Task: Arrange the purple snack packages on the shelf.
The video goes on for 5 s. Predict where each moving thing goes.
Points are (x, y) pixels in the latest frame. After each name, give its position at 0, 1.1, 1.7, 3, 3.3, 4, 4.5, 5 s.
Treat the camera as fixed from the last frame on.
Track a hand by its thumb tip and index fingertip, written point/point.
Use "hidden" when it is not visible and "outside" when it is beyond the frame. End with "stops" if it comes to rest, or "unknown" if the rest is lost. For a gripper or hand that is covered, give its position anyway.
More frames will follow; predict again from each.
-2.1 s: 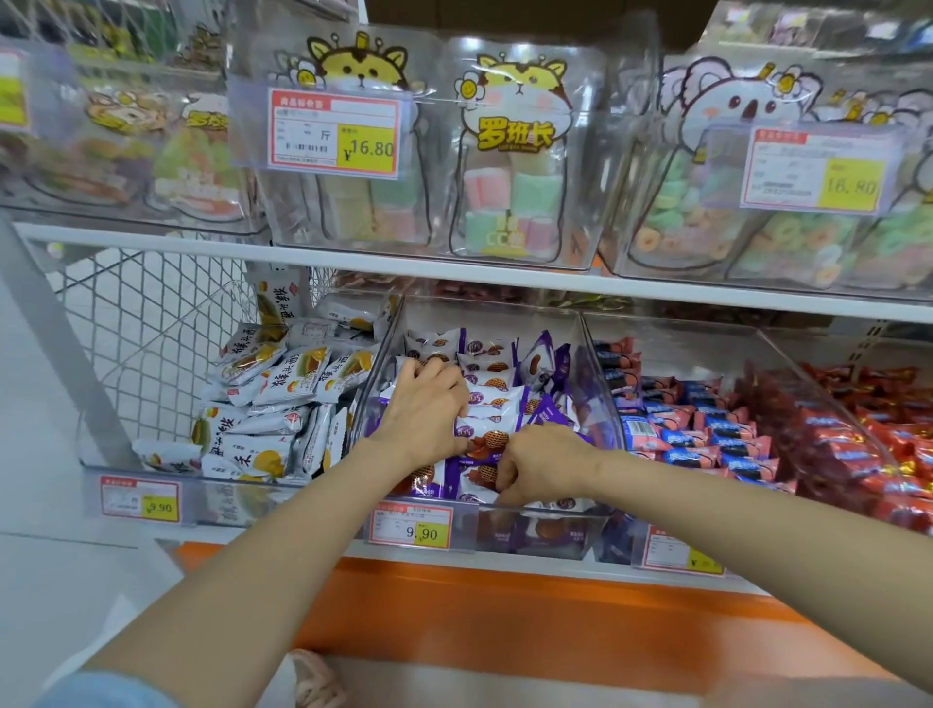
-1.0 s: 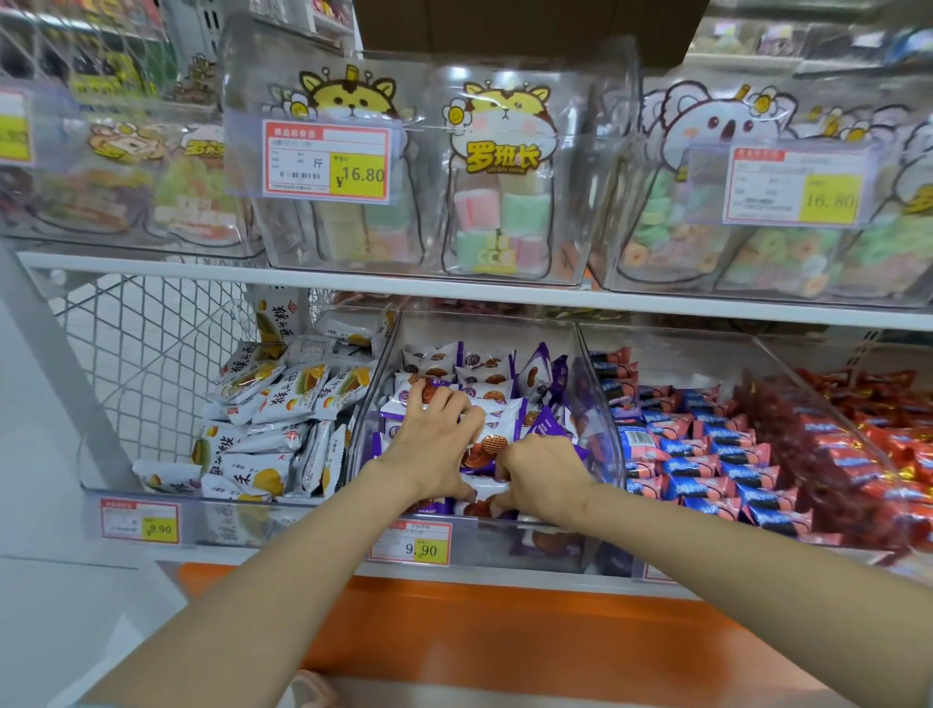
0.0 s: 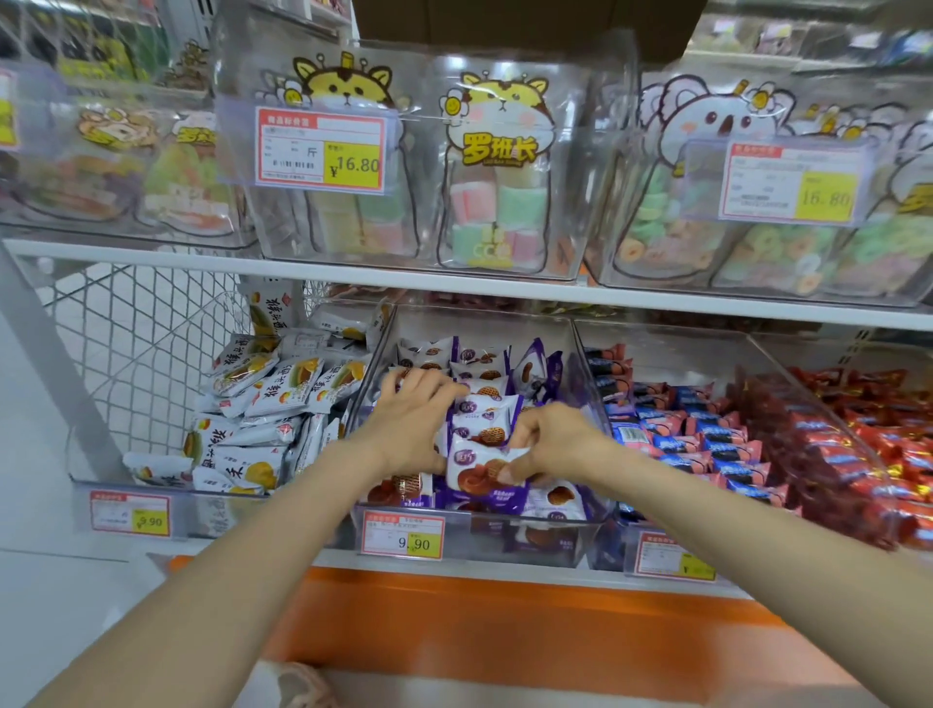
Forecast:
purple and white snack packet: hidden (422, 393) (425, 385) (493, 441) (491, 437) (478, 449) stops
purple and white snack packet: (483, 467) (478, 439) (476, 439) hidden hidden hidden hidden hidden
left hand: (463, 461)/(471, 377) (426, 414)/(417, 351) (394, 416)/(395, 385) (484, 435)/(490, 414) (480, 425)/(474, 407) (472, 442)/(477, 405) (474, 445)/(482, 411) (482, 442)/(482, 411)
right hand: (498, 481)/(515, 458) (491, 435)/(488, 403) (484, 434)/(492, 412) (496, 422)/(496, 409) (500, 414)/(512, 414) (484, 425)/(496, 423) (501, 417)/(525, 410) (533, 447)/(550, 407)

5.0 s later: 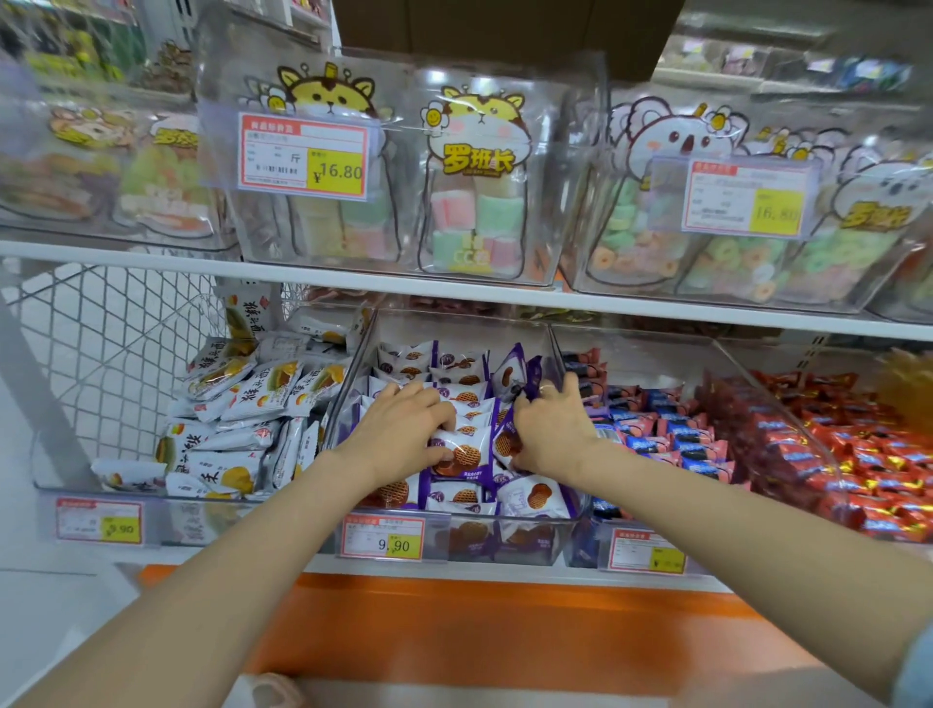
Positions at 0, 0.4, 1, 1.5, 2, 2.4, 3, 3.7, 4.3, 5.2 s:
purple and white snack packet: (534, 498) (534, 498) (534, 498) (530, 494) (539, 404) (558, 386) (524, 390) (459, 493) stops
purple and white snack packet: (509, 436) (527, 388) (486, 404) (474, 474) (484, 476) (468, 476) (468, 476) hidden hidden hidden
left hand: (462, 444)/(462, 413) (483, 406)/(478, 407) (477, 407)/(474, 379) (478, 484)/(482, 447) (480, 470)/(489, 435) (472, 469)/(476, 436) (469, 416)/(482, 378) (445, 477)/(442, 468) (498, 401)/(500, 394) (574, 421)/(565, 377)
right hand: (512, 448)/(528, 409) (527, 393)/(555, 374) (519, 419)/(522, 412) (533, 484)/(529, 466) (543, 408)/(540, 384) (573, 358)/(560, 390) (535, 367)/(522, 387) (462, 496)/(481, 469) (541, 381)/(538, 386) (555, 400)/(562, 395)

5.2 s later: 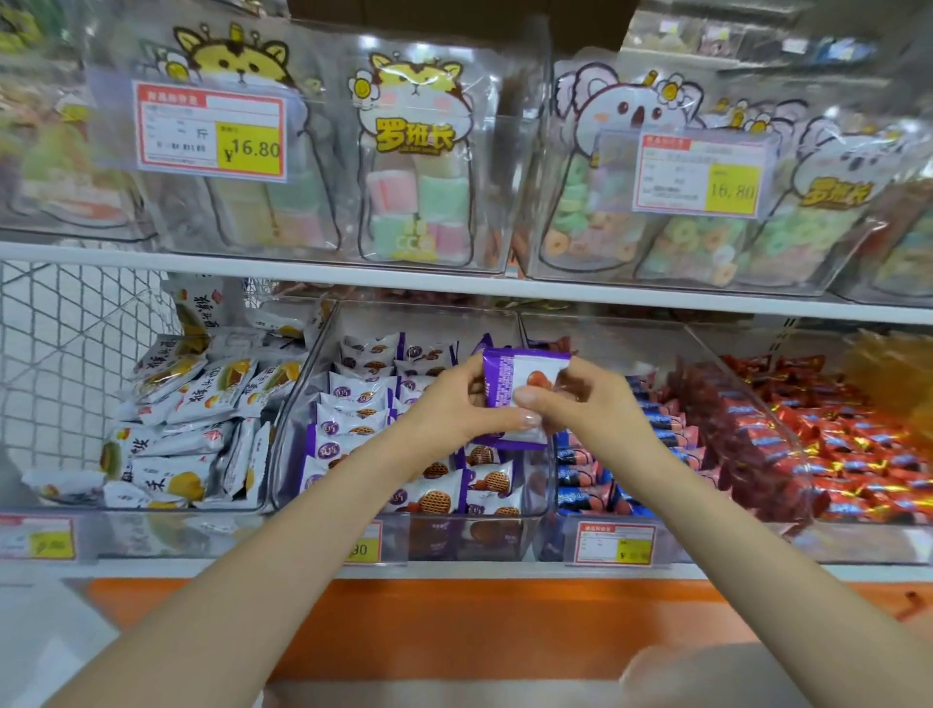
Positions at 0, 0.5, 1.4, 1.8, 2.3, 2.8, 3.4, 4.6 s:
purple and white snack packet: (519, 391) (483, 396) (568, 382) (606, 376) (578, 396) (507, 460) (497, 503) (491, 518)
left hand: (534, 415)/(526, 369) (486, 397)/(476, 366) (495, 496)/(517, 494) (484, 509)/(511, 509) (489, 507)/(503, 503) (444, 494)/(454, 455) (434, 483)/(462, 431) (436, 479)/(465, 432)
right hand: (514, 394)/(522, 387) (556, 393)/(523, 368) (566, 374)/(581, 358) (607, 364)/(621, 353) (574, 389)/(585, 357) (497, 467)/(507, 442) (490, 508)/(494, 488) (473, 529)/(464, 496)

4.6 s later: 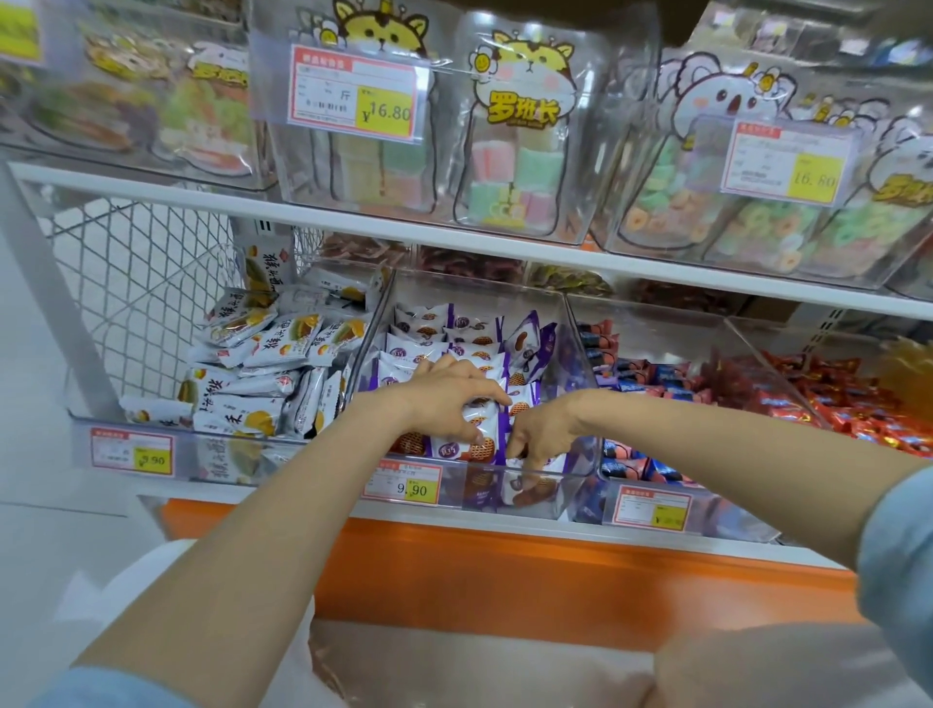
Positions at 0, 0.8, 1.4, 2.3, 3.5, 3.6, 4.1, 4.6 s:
purple and white snack packet: (523, 339) (523, 339) (523, 339) (526, 318) (583, 338) (549, 379) (538, 463) (535, 484)
left hand: (488, 435)/(515, 397) (487, 435)/(515, 398) (489, 441)/(514, 398) (494, 445)/(511, 386) (480, 445)/(475, 413) (478, 452)/(477, 417) (477, 445)/(480, 417) (470, 438)/(482, 412)
right hand: (515, 486)/(504, 458) (555, 436)/(529, 466) (530, 474)/(504, 476) (529, 312)/(546, 307) (583, 352)/(589, 322) (562, 399)/(568, 366) (541, 472)/(529, 458) (527, 484)/(515, 466)

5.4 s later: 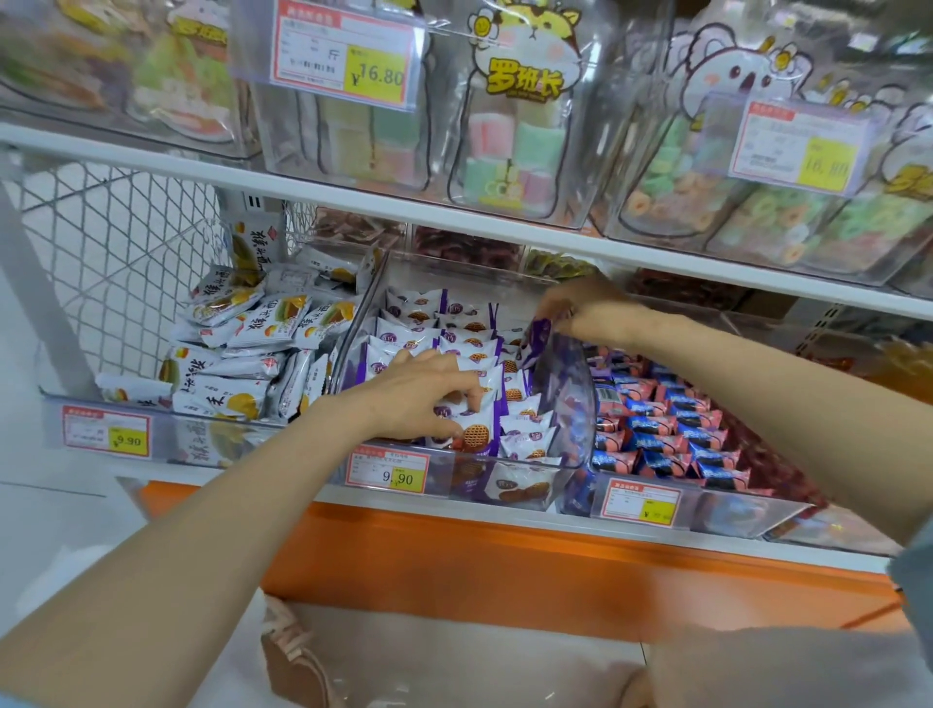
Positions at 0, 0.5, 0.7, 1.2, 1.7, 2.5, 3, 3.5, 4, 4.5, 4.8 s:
purple and white snack packet: (536, 340) (526, 344) (522, 345) (533, 411) (462, 415) (471, 419) (466, 416) (470, 417) (469, 407) (469, 408) (460, 414)
purple and white snack packet: hidden hidden hidden hidden hidden (531, 405) (531, 405) (531, 405) (531, 405) (532, 396) (508, 389)
left hand: (468, 427)/(479, 403) (424, 357)/(426, 342) (441, 364)/(433, 362) (455, 436)/(449, 415) (453, 392)/(453, 378) (465, 434)/(486, 378) (464, 435)/(484, 387) (464, 432)/(482, 387) (463, 421)/(479, 379) (462, 424)/(476, 383) (461, 430)/(455, 382)
right hand: (557, 325)/(535, 318) (536, 342)/(526, 330) (526, 349)/(525, 323) (531, 433)/(528, 406) (471, 411)/(468, 391) (508, 307)/(499, 298) (493, 320)/(500, 316) (477, 333)/(484, 330) (474, 331)/(481, 328) (525, 411)/(528, 386) (516, 401)/(534, 365)

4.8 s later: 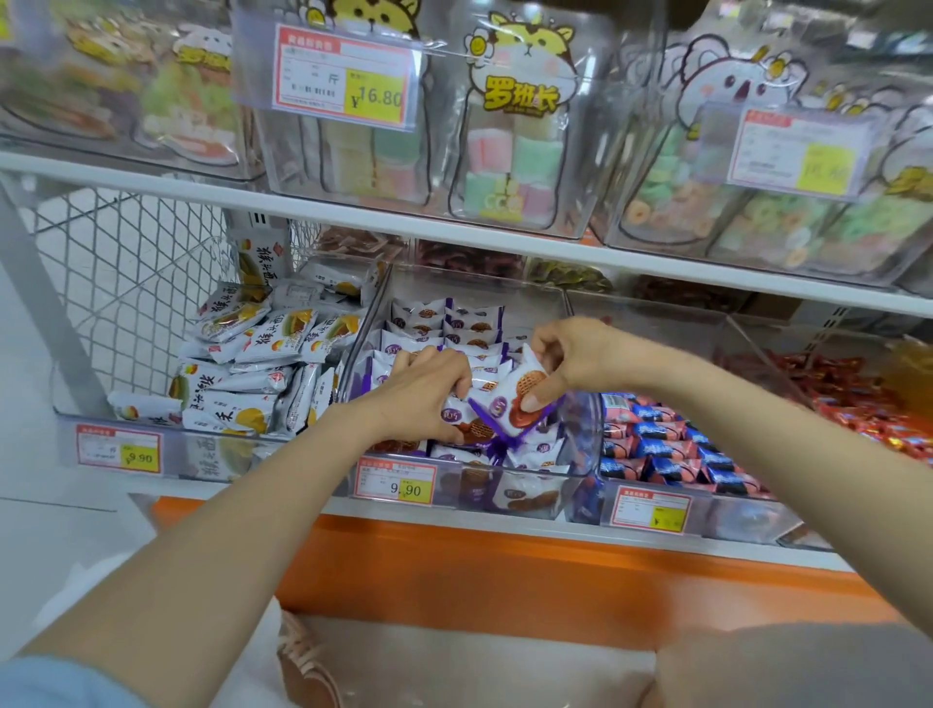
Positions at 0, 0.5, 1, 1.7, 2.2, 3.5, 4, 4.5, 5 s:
purple and white snack packet: (513, 399) (476, 438) (466, 444) (455, 446) (467, 449) (467, 439) stops
left hand: (467, 440)/(460, 393) (447, 393)/(457, 391) (447, 441)/(441, 417) (412, 428)/(425, 408) (456, 444)/(479, 403) (444, 444)/(463, 409) (447, 444)/(464, 409) (442, 447)/(462, 408) (467, 406)/(459, 356)
right hand: (521, 411)/(539, 374) (488, 453)/(508, 421) (478, 454)/(492, 446) (479, 448)/(496, 449) (489, 446)/(510, 448) (508, 384)/(500, 398) (461, 425)/(475, 367) (460, 431)/(476, 360) (485, 367)/(485, 358)

